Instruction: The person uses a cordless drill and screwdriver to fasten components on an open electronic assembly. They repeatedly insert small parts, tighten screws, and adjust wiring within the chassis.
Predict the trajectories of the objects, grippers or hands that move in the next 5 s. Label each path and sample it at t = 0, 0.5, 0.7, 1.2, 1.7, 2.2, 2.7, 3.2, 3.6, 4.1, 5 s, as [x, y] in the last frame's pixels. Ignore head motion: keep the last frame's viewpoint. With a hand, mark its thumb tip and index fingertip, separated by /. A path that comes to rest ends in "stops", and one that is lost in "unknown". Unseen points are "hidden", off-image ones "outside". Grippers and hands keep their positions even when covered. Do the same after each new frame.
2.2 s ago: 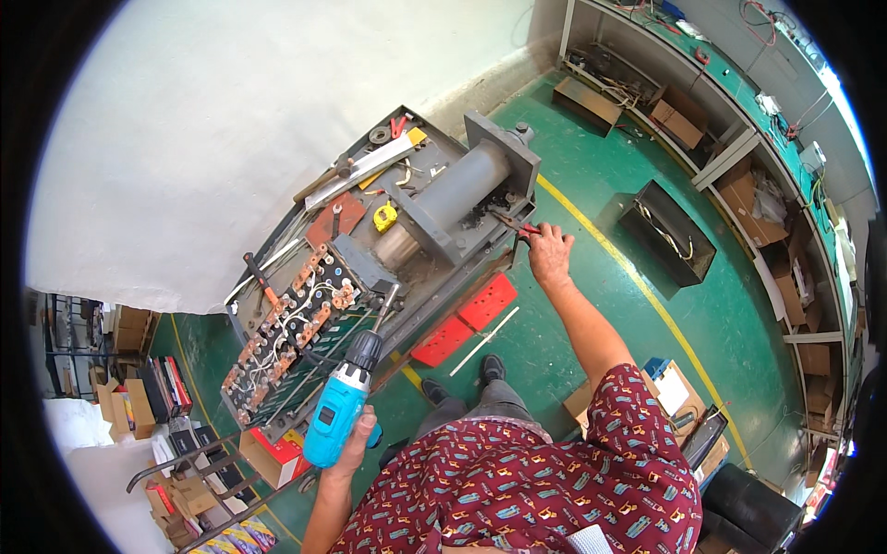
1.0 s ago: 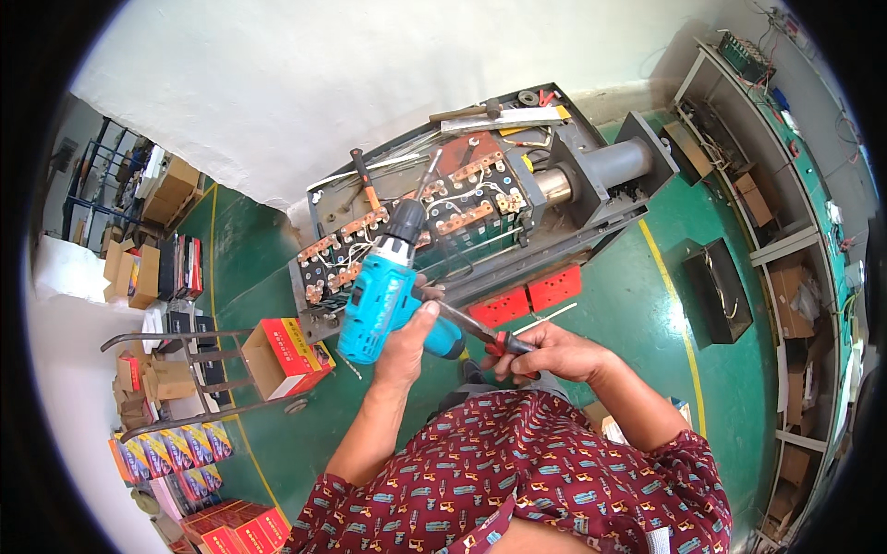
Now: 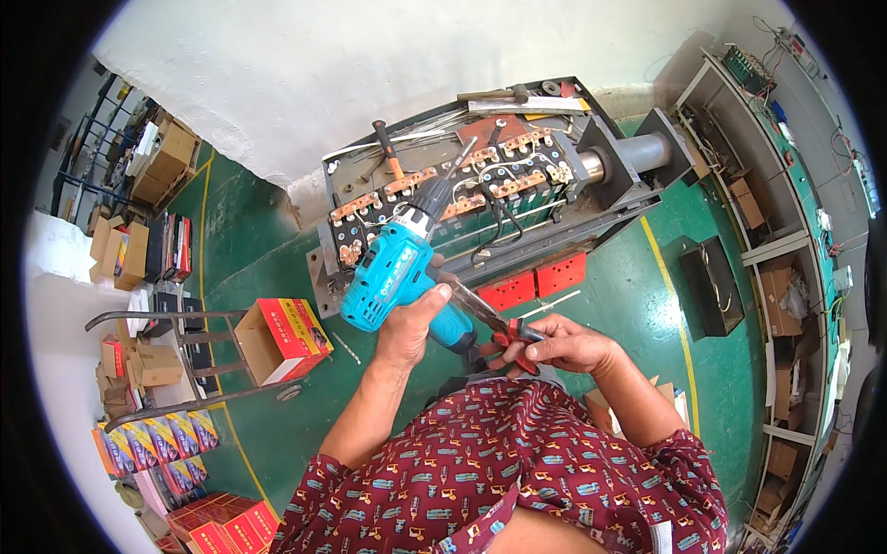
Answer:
teal cordless drill: [394, 266] [396, 267] [401, 266] [416, 170] [473, 117] [485, 94] [487, 90] [485, 89] [484, 91] [488, 94] [475, 118]
red-handled long-nose pliers: [503, 328] [504, 323] [508, 320] [542, 253] [514, 238] [503, 229] [504, 225] [501, 226] [503, 227] [503, 228] [630, 241]
left hand: [445, 290]/[428, 252] [450, 283]/[430, 251] [456, 280]/[435, 248] [443, 201]/[431, 188] [487, 154]/[462, 148] [490, 131]/[467, 122] [494, 128]/[465, 115] [491, 129]/[459, 116] [490, 129]/[455, 118] [494, 136]/[461, 125] [481, 153]/[469, 144]
right hand: [529, 352]/[504, 358] [521, 347]/[497, 344] [523, 344]/[501, 343] [544, 268]/[533, 271] [514, 250]/[498, 252] [497, 239]/[482, 242] [498, 233]/[483, 238] [496, 237]/[480, 240] [498, 237]/[483, 243] [498, 238]/[484, 242] [622, 260]/[626, 247]

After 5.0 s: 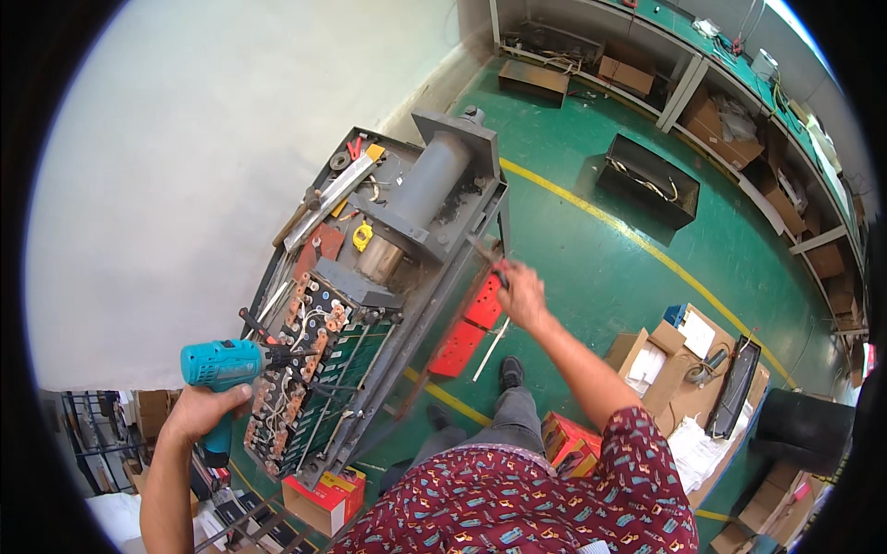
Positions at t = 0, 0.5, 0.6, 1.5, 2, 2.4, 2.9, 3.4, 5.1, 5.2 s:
teal cordless drill: [227, 364] [231, 381] [230, 383] [244, 395] [266, 446] [261, 466] [261, 471] [270, 464] [206, 382] [207, 382]
red-handled long-nose pliers: [495, 265] [486, 239] [484, 237] [460, 324] [363, 473] [350, 494] [356, 497] [364, 490] [334, 403] [334, 403]
left hand: [249, 392]/[244, 380] [255, 403]/[252, 391] [255, 405]/[252, 393] [270, 421]/[264, 385] [297, 452]/[288, 424] [289, 476]/[277, 445] [292, 484]/[277, 451] [302, 473]/[287, 445] [231, 408]/[225, 398] [231, 408]/[225, 399]
right hand: [499, 290]/[496, 274] [500, 253]/[499, 246] [498, 250]/[497, 244] [480, 354]/[472, 353] [395, 492]/[389, 496] [380, 514]/[373, 515] [387, 519]/[375, 519] [389, 511]/[386, 514] [336, 415]/[333, 411] [336, 415]/[332, 411]

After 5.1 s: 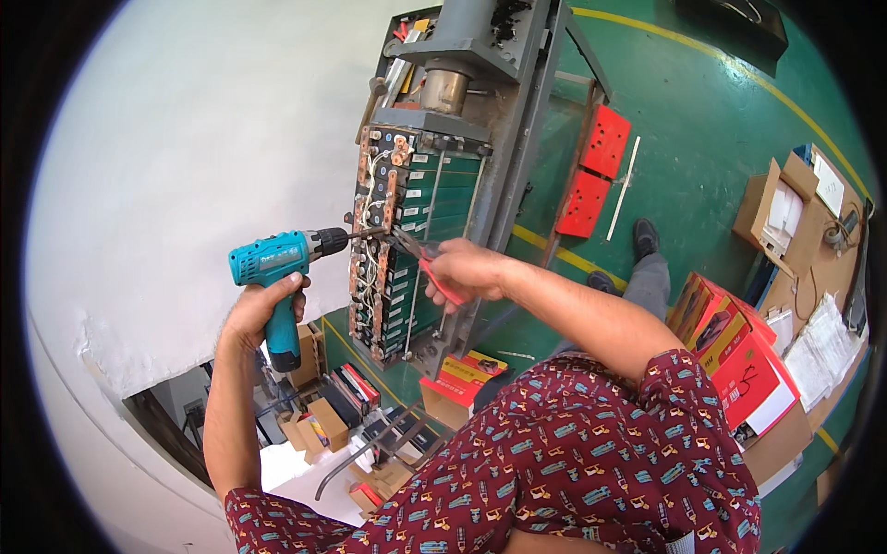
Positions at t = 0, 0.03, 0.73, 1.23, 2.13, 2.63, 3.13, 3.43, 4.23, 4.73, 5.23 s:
teal cordless drill: [276, 260] [276, 260] [276, 261] [278, 261] [280, 275] [277, 312] [462, 367] [497, 394] [367, 319] [398, 274] [392, 276]
red-handled long-nose pliers: [425, 256] [426, 256] [428, 256] [431, 257] [539, 195] [544, 41] [457, 34] [478, 22] outside [618, 74] [597, 183]
left hand: [302, 278]/[302, 275] [302, 278]/[302, 275] [303, 277]/[302, 277] [307, 278]/[306, 280] [325, 290]/[325, 277] [331, 333]/[336, 320] [510, 370]/[504, 360] [528, 387]/[524, 385] [390, 328]/[379, 322] [415, 291]/[406, 276] [448, 368]/[449, 369]
right hand: [427, 268]/[428, 269] [428, 269]/[428, 269] [431, 268]/[431, 270] [437, 270]/[434, 268] [560, 212]/[544, 205] [565, 57]/[564, 56] [472, 49]/[471, 34] [488, 32]/[486, 16] [517, 3]/outside [616, 88]/[637, 81] [614, 195]/[599, 178]

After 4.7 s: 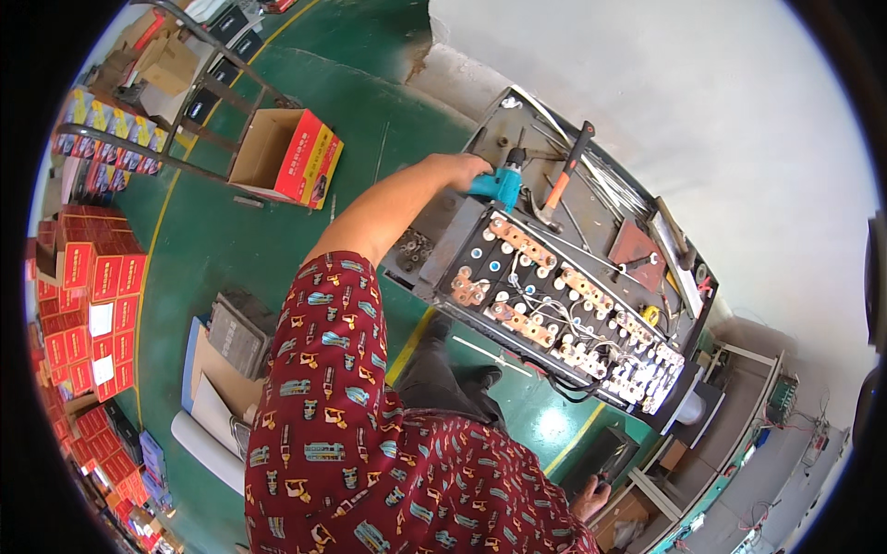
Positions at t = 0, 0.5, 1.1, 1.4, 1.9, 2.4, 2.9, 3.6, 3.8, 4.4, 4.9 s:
red-handled long-nose pliers: [601, 479] [545, 436] [521, 440] [479, 405] [429, 333] [446, 354] [464, 373] [562, 428] [590, 448] [626, 457] [644, 403]
small metal screw: hidden hidden hidden hidden [399, 317] hidden hidden [527, 401] [565, 422] [609, 447] hidden
left hand: [469, 187]/[489, 173] [367, 246]/[364, 243] [402, 227]/[394, 223] [390, 229]/[389, 222] [396, 319]/[400, 315] [406, 253]/[407, 246] [395, 253]/[393, 249] [527, 390]/[528, 387] [562, 415]/[561, 412] [598, 450]/[606, 440] [619, 397]/[624, 388]
right hand: [596, 476]/[594, 485] [537, 451]/[546, 435] [506, 453]/[516, 439] [460, 404]/[468, 396] [403, 324]/[410, 319] [419, 345]/[427, 342] [434, 362]/[443, 356] [532, 414]/[544, 408] [567, 438]/[578, 432] [611, 453]/[619, 450] [626, 401]/[644, 397]

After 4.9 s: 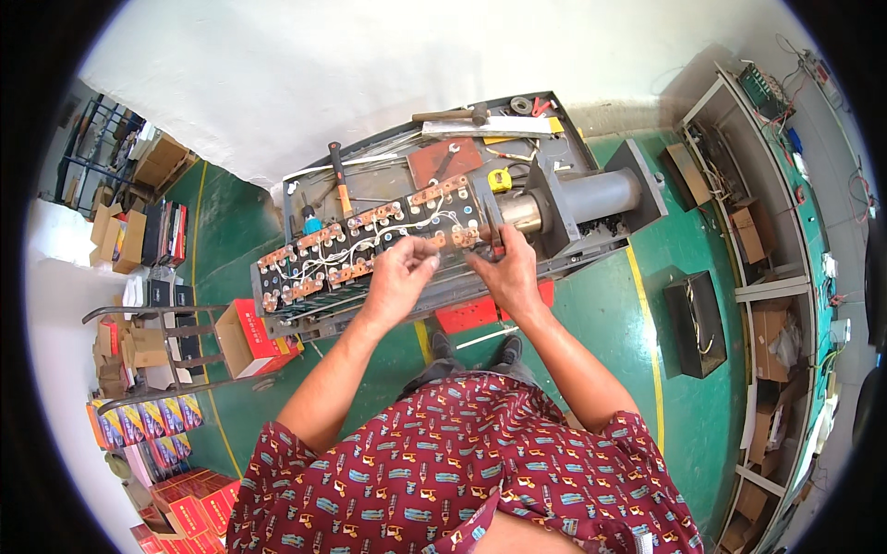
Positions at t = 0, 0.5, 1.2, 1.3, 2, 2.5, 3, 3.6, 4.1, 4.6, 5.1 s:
red-handled long-nose pliers: [496, 241] [483, 235] [485, 232] [485, 233] [482, 233] [535, 260] [562, 321] [560, 341] [551, 376] [522, 372] [520, 373]
left hand: [435, 263]/[434, 253] [441, 237]/[444, 231] [431, 231]/[434, 226] [440, 237]/[443, 231] [453, 235]/[455, 231] [453, 243]/[458, 232] [448, 246]/[449, 235] [332, 359]/[334, 355] [295, 316]/[290, 311] [288, 322]/[283, 322] [292, 319]/[288, 319]
right hand: [472, 258]/[487, 237] [467, 246]/[483, 230] [466, 244]/[484, 231] [466, 244]/[484, 231] [464, 241]/[483, 233] [510, 268]/[515, 255] [550, 330]/[557, 311] [553, 355]/[551, 340] [543, 393]/[546, 381] [518, 388]/[521, 374] [515, 389]/[518, 376]

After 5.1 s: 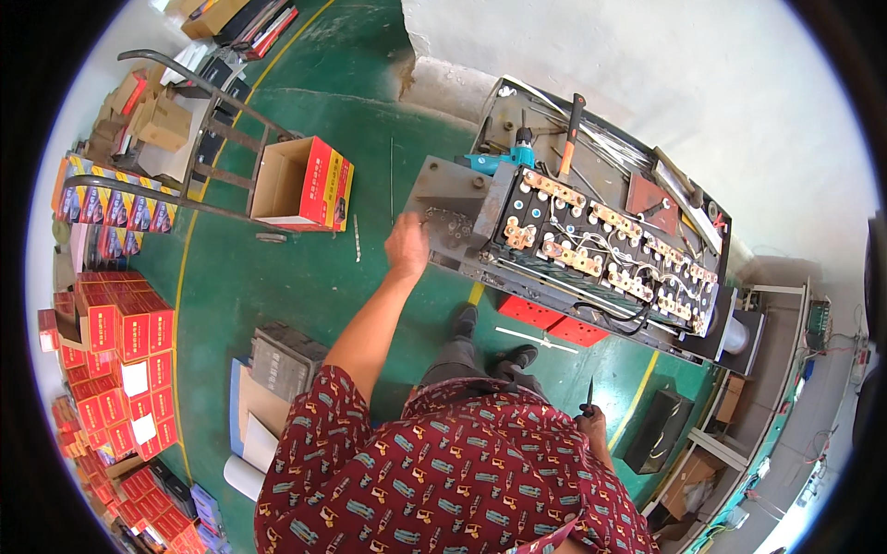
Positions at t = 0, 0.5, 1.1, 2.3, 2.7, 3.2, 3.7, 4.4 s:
red-handled long-nose pliers: [588, 407] [589, 403] [575, 401] [697, 382] [700, 373] [700, 371] [692, 373] [676, 391]
small metal screw: hidden hidden hidden [675, 381] [685, 366] [687, 367] [697, 317] hidden
left hand: [424, 225]/[418, 221] [425, 231]/[421, 226] [416, 227]/[412, 222] [674, 379]/[667, 378] [685, 368]/[684, 358] [685, 371]/[685, 363] [697, 317]/[694, 311] [679, 306]/[678, 301]
right hand: [577, 418]/[582, 407] [579, 414]/[581, 403] [565, 410]/[571, 401] [682, 387]/[687, 373] [692, 374]/[693, 360] [691, 371]/[693, 359] [686, 374]/[686, 359] [673, 389]/[671, 379]

